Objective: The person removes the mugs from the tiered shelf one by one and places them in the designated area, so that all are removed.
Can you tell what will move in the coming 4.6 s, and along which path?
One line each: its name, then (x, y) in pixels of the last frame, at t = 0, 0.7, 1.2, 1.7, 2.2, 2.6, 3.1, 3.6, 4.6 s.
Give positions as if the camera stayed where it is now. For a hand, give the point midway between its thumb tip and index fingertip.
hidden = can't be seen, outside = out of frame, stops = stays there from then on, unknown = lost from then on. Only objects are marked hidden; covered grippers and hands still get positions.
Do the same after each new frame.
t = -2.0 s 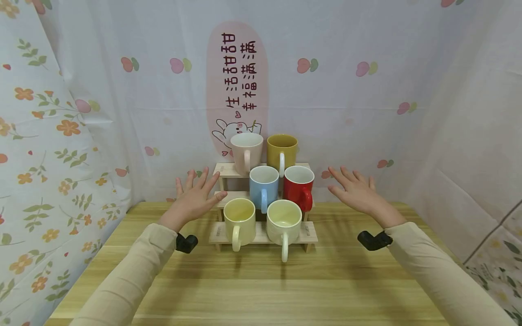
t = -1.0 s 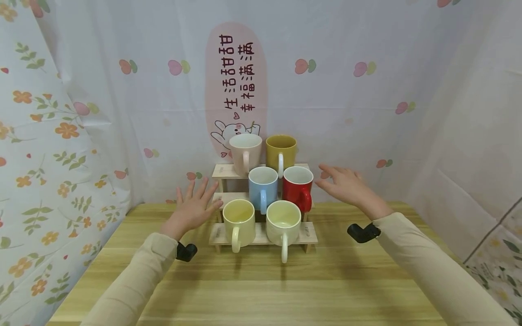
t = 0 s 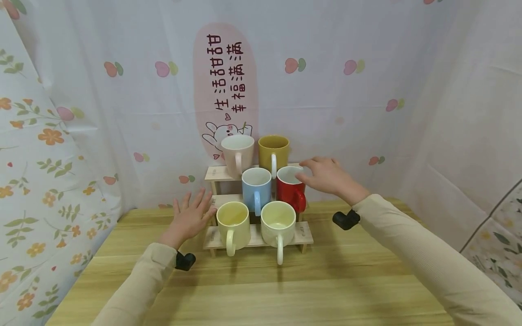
right hand: (302, 170) (297, 170) (295, 167) (288, 163) (278, 165) (274, 168) (275, 166) (276, 163) (285, 150)

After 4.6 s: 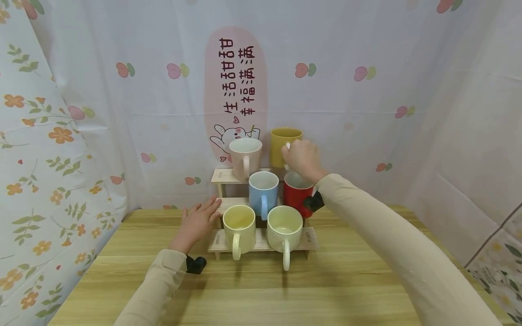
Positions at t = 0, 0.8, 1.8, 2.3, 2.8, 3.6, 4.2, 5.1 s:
mustard yellow mug: (285, 148) (301, 146) (322, 155) (329, 164) (329, 177) (323, 196) (318, 203) (315, 204)
right hand: (294, 154) (311, 153) (331, 167) (340, 174) (339, 187) (330, 207) (324, 213) (322, 220)

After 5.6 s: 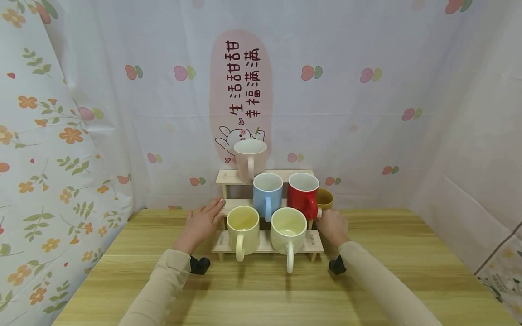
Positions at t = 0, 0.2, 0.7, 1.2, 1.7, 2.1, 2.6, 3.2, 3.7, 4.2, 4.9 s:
right hand: (325, 223) (325, 222) (325, 225) (328, 217) (331, 206) (329, 196) (331, 187) (316, 180) (308, 178) (294, 177) (276, 175)

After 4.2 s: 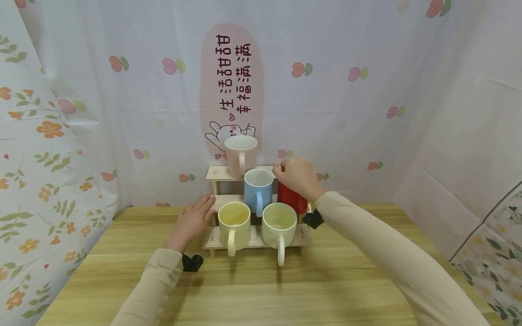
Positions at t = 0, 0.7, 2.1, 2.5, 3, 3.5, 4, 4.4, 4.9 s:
pale pink mug: (241, 154) (241, 154) (241, 154) (241, 154) (240, 151) (248, 143) (261, 141) (269, 141) (284, 141)
right hand: (285, 172) (267, 170) (242, 166) (243, 163) (245, 158) (255, 150) (267, 150) (276, 148) (293, 149)

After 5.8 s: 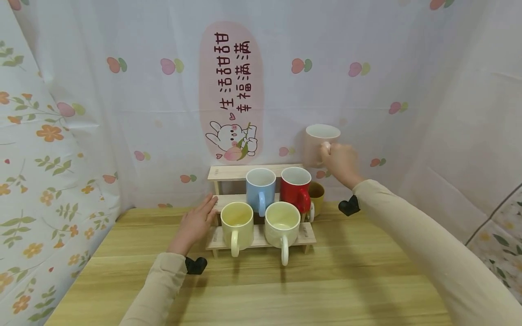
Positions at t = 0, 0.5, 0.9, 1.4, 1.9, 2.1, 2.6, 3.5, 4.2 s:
pale pink mug: (321, 146) (335, 157) (338, 166) (341, 176) (341, 188) (341, 191) (338, 199) stops
right hand: (334, 152) (347, 164) (350, 176) (352, 186) (354, 196) (353, 200) (350, 208) (345, 212) (341, 206)

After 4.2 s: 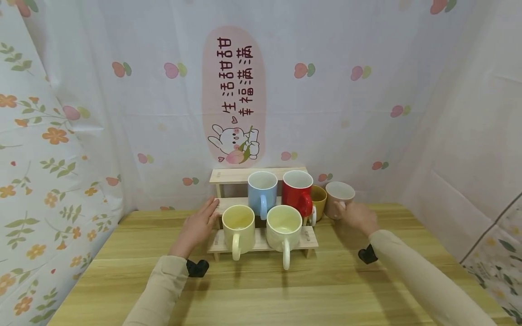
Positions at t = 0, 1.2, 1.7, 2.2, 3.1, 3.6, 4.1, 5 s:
right hand: (344, 211) (346, 214) (342, 213) (337, 211) (314, 205) (311, 209) (312, 206) (320, 203)

